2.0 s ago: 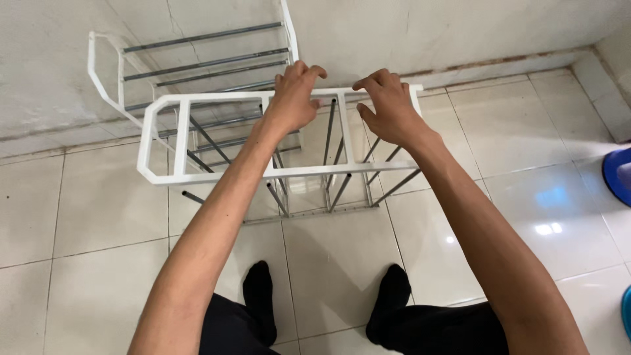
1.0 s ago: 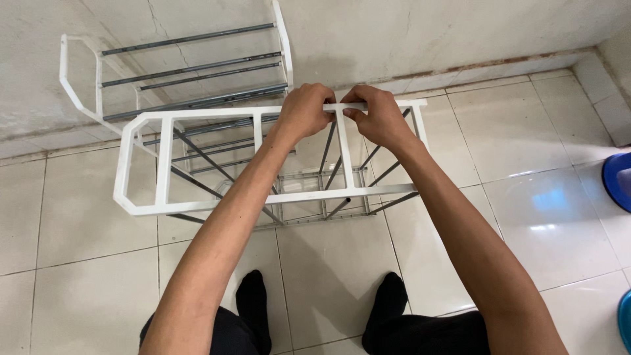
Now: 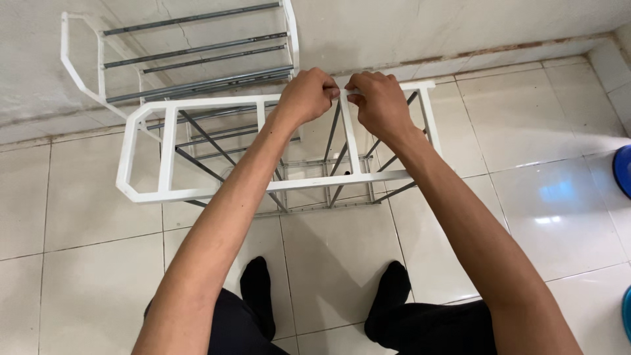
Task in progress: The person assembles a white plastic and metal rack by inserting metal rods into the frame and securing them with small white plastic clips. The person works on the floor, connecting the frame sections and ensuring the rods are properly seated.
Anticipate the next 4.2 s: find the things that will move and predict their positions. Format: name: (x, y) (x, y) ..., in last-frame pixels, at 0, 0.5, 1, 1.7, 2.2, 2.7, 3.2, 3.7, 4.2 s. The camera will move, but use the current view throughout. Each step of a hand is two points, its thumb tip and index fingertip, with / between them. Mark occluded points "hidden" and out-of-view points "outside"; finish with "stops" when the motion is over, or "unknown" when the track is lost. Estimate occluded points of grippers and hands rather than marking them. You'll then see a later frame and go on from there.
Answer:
white plastic rack frame with gray metal rods: (284, 150) (287, 148) (283, 146) (288, 140) (286, 131) stops
left hand: (334, 95)/(336, 96) (347, 86)/(342, 98) (343, 84)/(338, 93) (338, 171)/(330, 157) (336, 157)/(331, 150) (337, 157)/(333, 151) (334, 156)/(327, 149) (339, 163)/(325, 159) (329, 163)/(311, 165)
right hand: (350, 95)/(350, 91) (396, 108)/(386, 111) (360, 120)/(346, 130) (373, 141)/(366, 137) (340, 172)/(341, 153) (346, 157)/(342, 155) (345, 155)/(341, 153) (359, 146)/(352, 139) (357, 149)/(344, 167)

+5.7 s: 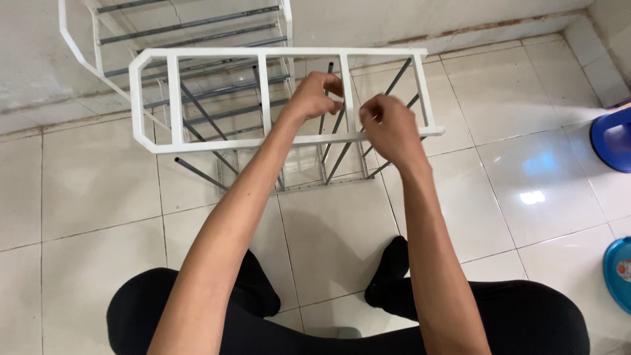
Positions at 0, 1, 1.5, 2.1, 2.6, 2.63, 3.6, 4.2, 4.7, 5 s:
white plastic rack frame with gray metal rods: (288, 106) (285, 104) (284, 103) (283, 105) (283, 104) (282, 103) (280, 104) (291, 112) (288, 118) (285, 121)
left hand: (341, 108)/(346, 92) (341, 105)/(345, 99) (340, 104)/(348, 97) (337, 102)/(347, 92) (348, 80)/(346, 100) (347, 80)/(345, 100) (342, 80)/(345, 101) (321, 62)/(319, 57) (323, 70)/(323, 63) (326, 78)/(324, 64)
right hand: (362, 109)/(363, 111) (348, 118)/(350, 130) (347, 118)/(348, 131) (345, 117)/(348, 129) (359, 117)/(354, 127) (359, 117)/(354, 127) (354, 119)/(354, 124) (364, 88)/(361, 91) (339, 55)/(344, 67) (341, 58)/(340, 64)

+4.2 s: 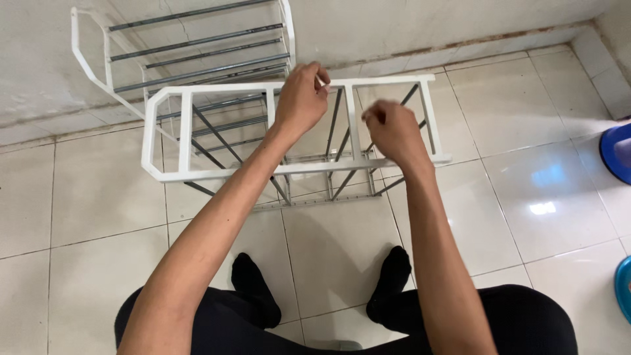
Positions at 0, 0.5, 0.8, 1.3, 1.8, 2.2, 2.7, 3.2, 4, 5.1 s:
white plastic rack frame with gray metal rods: (296, 136) (293, 141) (290, 144) (292, 145) (290, 144) (289, 146) (287, 144) (292, 140) (298, 136) (342, 124)
left hand: (326, 88)/(324, 84) (328, 96)/(328, 89) (331, 103)/(329, 90) (337, 102)/(335, 93) (337, 101)/(333, 90) (326, 97)/(325, 90) (327, 99)/(323, 94) (329, 95)/(320, 94) (310, 90)/(304, 78) (290, 103)/(299, 76)
right hand: (368, 115)/(365, 117) (344, 81)/(349, 93) (346, 85)/(345, 89) (351, 86)/(356, 97) (350, 84)/(353, 94) (347, 86)/(343, 88) (342, 88)/(345, 95) (348, 90)/(353, 90) (347, 104)/(347, 118) (387, 86)/(385, 99)

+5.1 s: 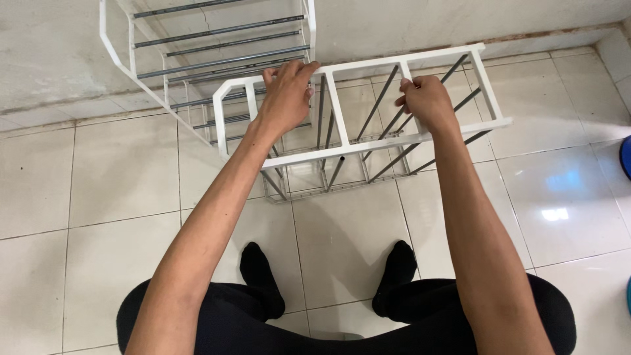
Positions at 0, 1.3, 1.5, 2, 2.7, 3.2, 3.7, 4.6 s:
left hand: (306, 92)/(316, 65) (314, 80)/(318, 70) (314, 80)/(317, 71) (314, 81)/(316, 63) (324, 92)/(339, 90) (328, 89)/(341, 91) (327, 88)/(339, 88) (330, 89)/(341, 85)
right hand: (405, 79)/(403, 92) (331, 91)/(326, 82) (329, 88)/(328, 78) (346, 117)/(332, 113) (341, 122)/(331, 114) (348, 126)/(339, 122) (346, 123)/(337, 120) (341, 122)/(335, 118)

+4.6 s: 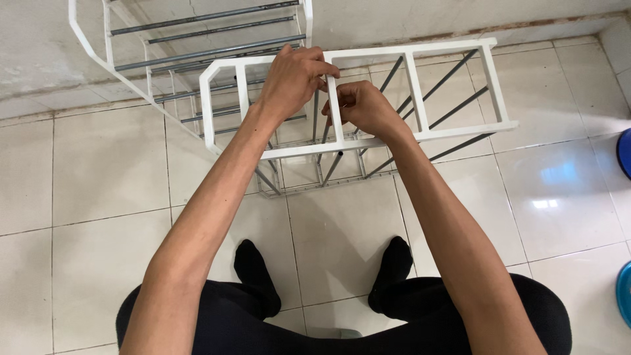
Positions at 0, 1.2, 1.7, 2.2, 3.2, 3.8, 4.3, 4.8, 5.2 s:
left hand: (323, 80)/(334, 76) (320, 81)/(334, 76) (315, 81)/(314, 68) (331, 115)/(340, 105) (324, 114)/(343, 99) (327, 112)/(342, 100) (343, 94)/(340, 105) (339, 94)/(342, 105) (341, 82)/(343, 105)
right hand: (334, 116)/(328, 111) (331, 113)/(328, 110) (355, 111)/(349, 116) (335, 128)/(346, 119) (337, 126)/(346, 119) (338, 125)/(345, 119) (347, 121)/(345, 121) (371, 113)/(364, 122) (368, 112)/(362, 119)

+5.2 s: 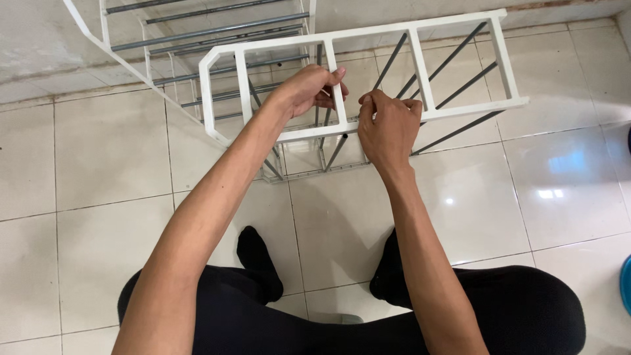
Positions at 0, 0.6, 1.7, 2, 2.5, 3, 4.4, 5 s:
white plastic rack frame with gray metal rods: (359, 87) (360, 84) (355, 61) (355, 63) (356, 61) (356, 62) (359, 66) (358, 73)
left hand: (342, 69)/(344, 93) (343, 73)/(335, 89) (330, 86)/(324, 84) (332, 86)/(325, 84) (332, 87)/(327, 85) (332, 89)/(327, 88) (335, 96)/(327, 98) (332, 105)/(317, 113)
right hand: (368, 98)/(362, 106) (370, 85)/(364, 98) (343, 96)/(344, 89) (343, 96)/(345, 91) (341, 95)/(346, 88) (343, 95)/(341, 92) (346, 99)/(342, 94) (352, 86)/(358, 86)

